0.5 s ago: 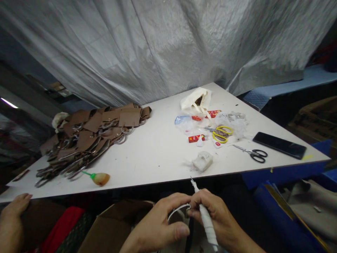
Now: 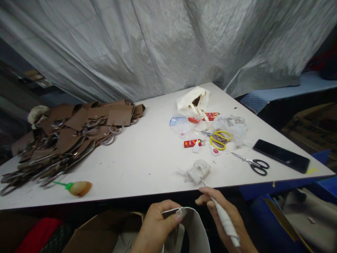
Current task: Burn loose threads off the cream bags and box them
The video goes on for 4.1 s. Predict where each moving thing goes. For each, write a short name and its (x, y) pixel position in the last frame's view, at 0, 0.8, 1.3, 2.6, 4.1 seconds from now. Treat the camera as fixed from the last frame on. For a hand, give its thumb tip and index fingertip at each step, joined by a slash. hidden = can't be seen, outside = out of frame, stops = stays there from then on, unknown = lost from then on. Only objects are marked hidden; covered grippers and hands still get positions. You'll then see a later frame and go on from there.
cream leather bag: (189, 232) (198, 204) (199, 204) (195, 208) (190, 206)
white-wrapped thread burning tool: (224, 216) (219, 178) (222, 173) (227, 175) (209, 180)
left hand: (185, 215)/(184, 216) (194, 192)/(193, 194) (196, 193)/(195, 195) (191, 193)/(190, 197) (187, 185)/(185, 190)
right hand: (207, 201)/(200, 193) (205, 174)/(203, 176) (209, 172)/(206, 179) (212, 172)/(210, 177) (196, 179)/(194, 187)

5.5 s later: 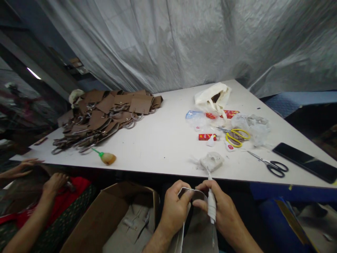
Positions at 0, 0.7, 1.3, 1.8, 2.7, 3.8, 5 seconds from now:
cream leather bag: (197, 226) (167, 219) (164, 228) (168, 224) (164, 223) stops
white-wrapped thread burning tool: (212, 202) (200, 240) (192, 236) (199, 226) (200, 225) (203, 224) (203, 225)
left hand: (191, 190)/(190, 195) (141, 199)/(139, 198) (135, 217)/(137, 219) (138, 217)/(139, 219) (139, 221)/(138, 223) (138, 222)/(140, 221) (137, 221)/(139, 219)
right hand: (197, 200)/(201, 192) (190, 234)/(186, 227) (191, 241)/(183, 240) (193, 232)/(191, 227) (190, 229)/(193, 225) stops

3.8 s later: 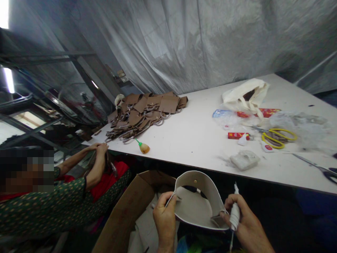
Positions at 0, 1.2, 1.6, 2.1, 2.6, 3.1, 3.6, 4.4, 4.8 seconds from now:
cream leather bag: (199, 201) (198, 201) (194, 202) (199, 197) (239, 193) (238, 189) (238, 191) stops
white-wrapped thread burning tool: (235, 212) (235, 213) (236, 214) (292, 193) (277, 165) (268, 162) (264, 172) (258, 175) (264, 179)
left hand: (175, 195)/(176, 196) (174, 194)/(174, 194) (169, 192)/(168, 191) (198, 172)/(196, 173) (228, 183)/(234, 187) (228, 179)/(232, 182) stops
right hand: (223, 214)/(226, 209) (223, 214)/(226, 209) (221, 215)/(226, 211) (272, 178)/(261, 171) (258, 158)/(255, 161) (251, 156)/(248, 159) (250, 167)/(245, 177) (241, 171)/(241, 180) (247, 174)/(241, 180)

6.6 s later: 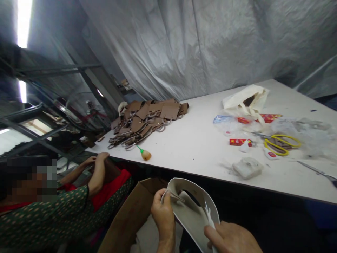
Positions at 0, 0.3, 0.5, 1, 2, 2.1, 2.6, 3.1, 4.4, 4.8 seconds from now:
cream leather bag: (193, 211) (194, 213) (194, 212) (195, 211) (190, 219) (191, 219) (190, 230) (194, 234) (203, 230) (201, 230)
white-wrapped thread burning tool: (211, 225) (219, 230) (222, 232) (233, 222) (233, 226) (233, 226) (231, 230) (235, 231) (239, 245) (235, 246)
left hand: (169, 191)/(168, 191) (169, 193)/(168, 194) (170, 193)/(169, 194) (170, 201)/(168, 200) (163, 213)/(160, 213) (163, 213)/(162, 214) (163, 227)/(162, 239) unknown
right hand: (211, 240)/(212, 243) (221, 236)/(216, 235) (222, 236)/(215, 232) (223, 224)/(226, 218) (220, 223)/(223, 223) (220, 224)/(223, 224) (217, 228)/(220, 229) (222, 228)/(222, 224) (227, 236)/(224, 231) (225, 240)/(221, 236)

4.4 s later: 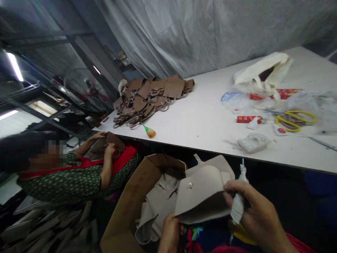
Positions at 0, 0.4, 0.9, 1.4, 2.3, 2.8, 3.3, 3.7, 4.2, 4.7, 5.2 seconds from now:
cream leather bag: (204, 191) (203, 191) (204, 190) (203, 190) (209, 186) (219, 174) (227, 162) (231, 158) (237, 156) stops
white-wrapped thread burning tool: (239, 200) (236, 200) (236, 201) (237, 199) (247, 178) (257, 160) (302, 158) (291, 144) (270, 145) (280, 139) (274, 142)
left hand: (183, 214)/(184, 219) (185, 220)/(186, 222) (185, 219)/(184, 226) (185, 227)/(184, 225) (223, 178)/(237, 172) (232, 159)/(237, 159) (234, 148)/(232, 151) (237, 144)/(237, 147) (241, 147)/(240, 149) (242, 148)/(241, 150) (243, 148)/(242, 150)
right hand: (228, 194)/(226, 190) (226, 196)/(223, 193) (226, 195)/(225, 192) (227, 194)/(225, 191) (232, 174)/(236, 168) (238, 155)/(246, 151) (282, 148)/(273, 142) (271, 137)/(266, 143) (256, 138)/(254, 141) (263, 137)/(257, 144) (257, 139)/(253, 148)

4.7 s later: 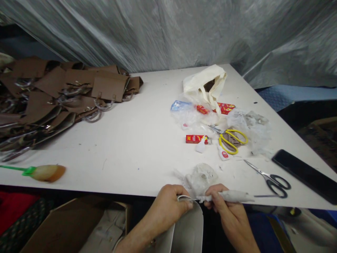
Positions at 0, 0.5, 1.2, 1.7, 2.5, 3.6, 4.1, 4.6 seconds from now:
cream leather bag: (183, 229) (184, 233) (182, 232) (179, 231) (180, 236) (181, 252) outside outside
white-wrapped thread burning tool: (231, 196) (225, 197) (240, 207) (228, 202) (227, 202) outside outside outside
left hand: (190, 206)/(190, 207) (192, 208)/(191, 209) (188, 207)/(187, 209) (184, 205)/(183, 207) (188, 213)/(185, 211) (189, 219)/(184, 216) (190, 242)/(186, 240) outside
right hand: (213, 191)/(207, 199) (207, 193)/(203, 204) (219, 196)/(211, 201) (209, 190)/(206, 193) (208, 197)/(202, 208) (219, 240)/(204, 229) outside/(194, 240) outside

